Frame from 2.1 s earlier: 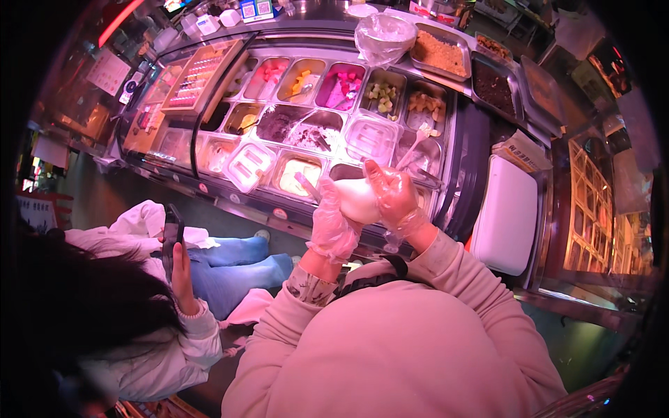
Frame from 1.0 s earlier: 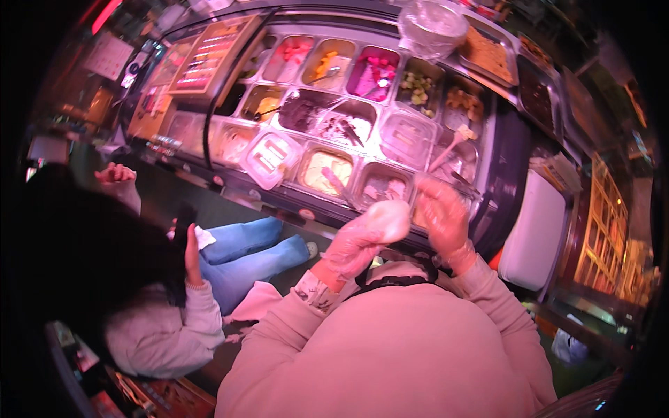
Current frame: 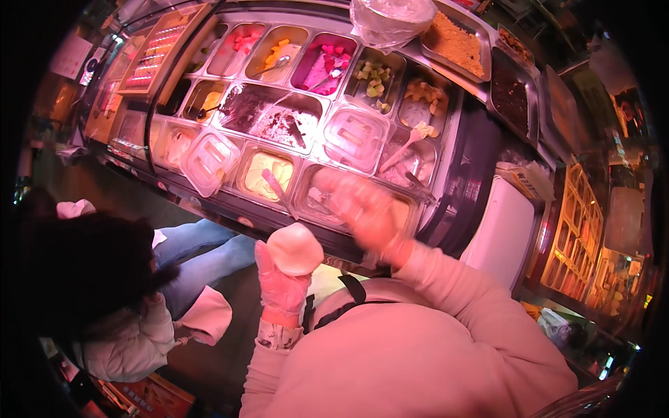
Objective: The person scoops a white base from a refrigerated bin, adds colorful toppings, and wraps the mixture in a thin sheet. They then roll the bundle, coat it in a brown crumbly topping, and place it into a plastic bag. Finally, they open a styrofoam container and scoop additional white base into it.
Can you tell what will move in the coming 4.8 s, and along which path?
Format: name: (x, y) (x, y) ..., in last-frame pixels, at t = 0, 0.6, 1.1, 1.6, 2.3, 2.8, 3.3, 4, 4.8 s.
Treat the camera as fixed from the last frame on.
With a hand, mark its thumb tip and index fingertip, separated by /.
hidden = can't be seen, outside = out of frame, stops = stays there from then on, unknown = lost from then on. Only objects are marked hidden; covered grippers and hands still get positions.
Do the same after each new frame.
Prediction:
white dough wrapper: (295, 250) (309, 249) (327, 245) (339, 236) (332, 244) (334, 245) (333, 239) (338, 241) (338, 220)
long pale spatula: (405, 148) (405, 148) (424, 141) (447, 139) (414, 106) (409, 107) (408, 108) (422, 112) (422, 112)
left hand: (254, 246)/(282, 228) (281, 228)/(297, 228) (303, 221)/(317, 221) (315, 212)/(331, 210) (312, 223)/(331, 214) (314, 224)/(334, 217) (303, 220)/(331, 220) (317, 222)/(339, 217) (312, 207)/(330, 191)
right hand: (333, 198)/(325, 183) (410, 174)/(415, 175) (405, 148)/(407, 152) (424, 147)/(422, 153) (414, 122)/(419, 121) (412, 122)/(417, 120) (410, 119)/(415, 115) (466, 9)/outside (321, 240)/(317, 199)

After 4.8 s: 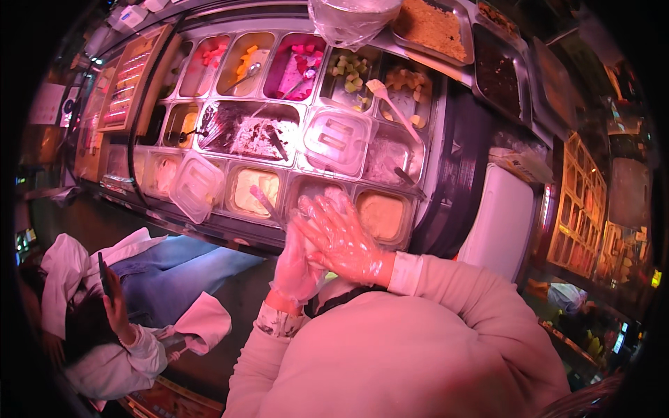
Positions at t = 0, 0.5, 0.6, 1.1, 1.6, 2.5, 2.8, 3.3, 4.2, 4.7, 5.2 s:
white dough wrapper: (326, 233) (324, 220) (322, 219) (328, 235) (330, 239) (336, 188) (337, 140) (397, 138) (372, 156) (371, 179) (322, 191)
dark-handled metal spreader: (406, 179) (395, 173) (393, 174) (387, 168) (382, 162) (409, 167) (431, 156) (454, 153) (431, 170) (419, 190) (408, 163)
scoop of purple paste: hidden hidden hidden hidden hidden (397, 146) (416, 132) (427, 115) (374, 154) (372, 177) (324, 191)
left hand: (294, 230)/(313, 207) (320, 237)/(318, 201) (320, 237)/(317, 200) (306, 230)/(323, 215) (303, 229)/(326, 218) (308, 174)/(327, 168) (329, 132)/(330, 132) (373, 107)/(405, 117) (332, 142)/(371, 134) (327, 168)/(367, 154) (278, 186)/(315, 168)
right hand: (312, 256)/(301, 218) (402, 172)/(404, 171) (400, 170)/(401, 170) (392, 139)/(390, 141) (390, 161)/(389, 161) (417, 181)/(414, 181) (442, 175)/(431, 175) (472, 174)/(460, 167) (454, 217)/(449, 190) (435, 233)/(433, 210) (425, 186)/(416, 176)

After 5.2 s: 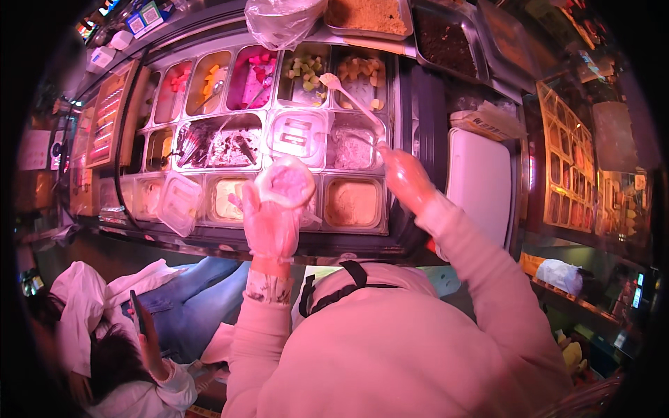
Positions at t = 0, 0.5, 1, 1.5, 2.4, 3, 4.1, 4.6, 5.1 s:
white dough wrapper: (285, 184) (286, 195) (297, 180) (330, 140) (318, 164) (301, 197) (194, 210) (189, 206) (187, 194)
dark-handled metal spreader: (370, 144) (362, 163) (364, 166) (356, 139) (352, 189) (380, 149) hidden hidden hidden
dark-handled metal spreader: (247, 149) (247, 149) (247, 149) (247, 149) (247, 149) (247, 149) hidden hidden (212, 164)
scoop of purple paste: (287, 184) (288, 195) (301, 181) (335, 136) (322, 163) (304, 196) (196, 208) (191, 204) (188, 192)
left hand: (244, 185)/(276, 164) (239, 194)/(260, 174) (248, 173)/(290, 163) (278, 128)/(333, 120) (251, 162)/(314, 138) (249, 187)/(298, 171) (165, 213)/(199, 195) (160, 209)/(193, 190) (161, 200)/(192, 176)
right hand: (391, 165)/(381, 157) (375, 173)/(374, 173) (374, 167)/(369, 173) (386, 180)/(377, 155) (399, 225)/(383, 204) (396, 158)/(391, 153) (232, 151)/(231, 145) (228, 158)/(231, 159) (229, 165)/(235, 175)

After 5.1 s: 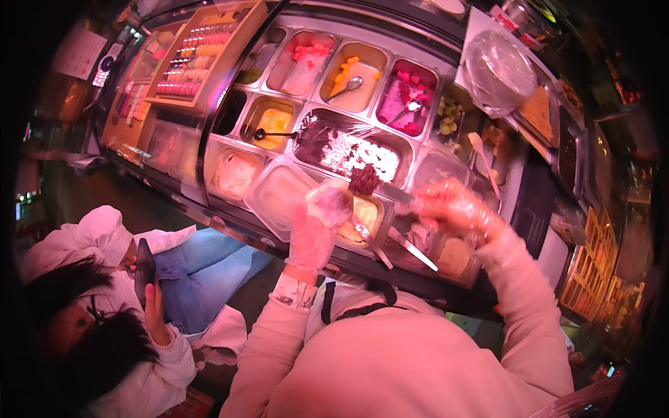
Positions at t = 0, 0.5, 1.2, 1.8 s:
white dough wrapper: (330, 204) (367, 214) (353, 230) (350, 229)
dark-handled metal spreader: (394, 193) (413, 257) (406, 285) (412, 299)
scoop of dark grainy filling: (364, 180) (372, 220) (367, 245) (360, 244)
left hand: (296, 200)/(334, 182) (385, 217)/(384, 199) (343, 219)/(359, 207) (366, 234)/(357, 209)
right hand: (413, 203)/(410, 213) (415, 267)/(402, 268) (413, 292)/(398, 293) (415, 302)/(413, 316)

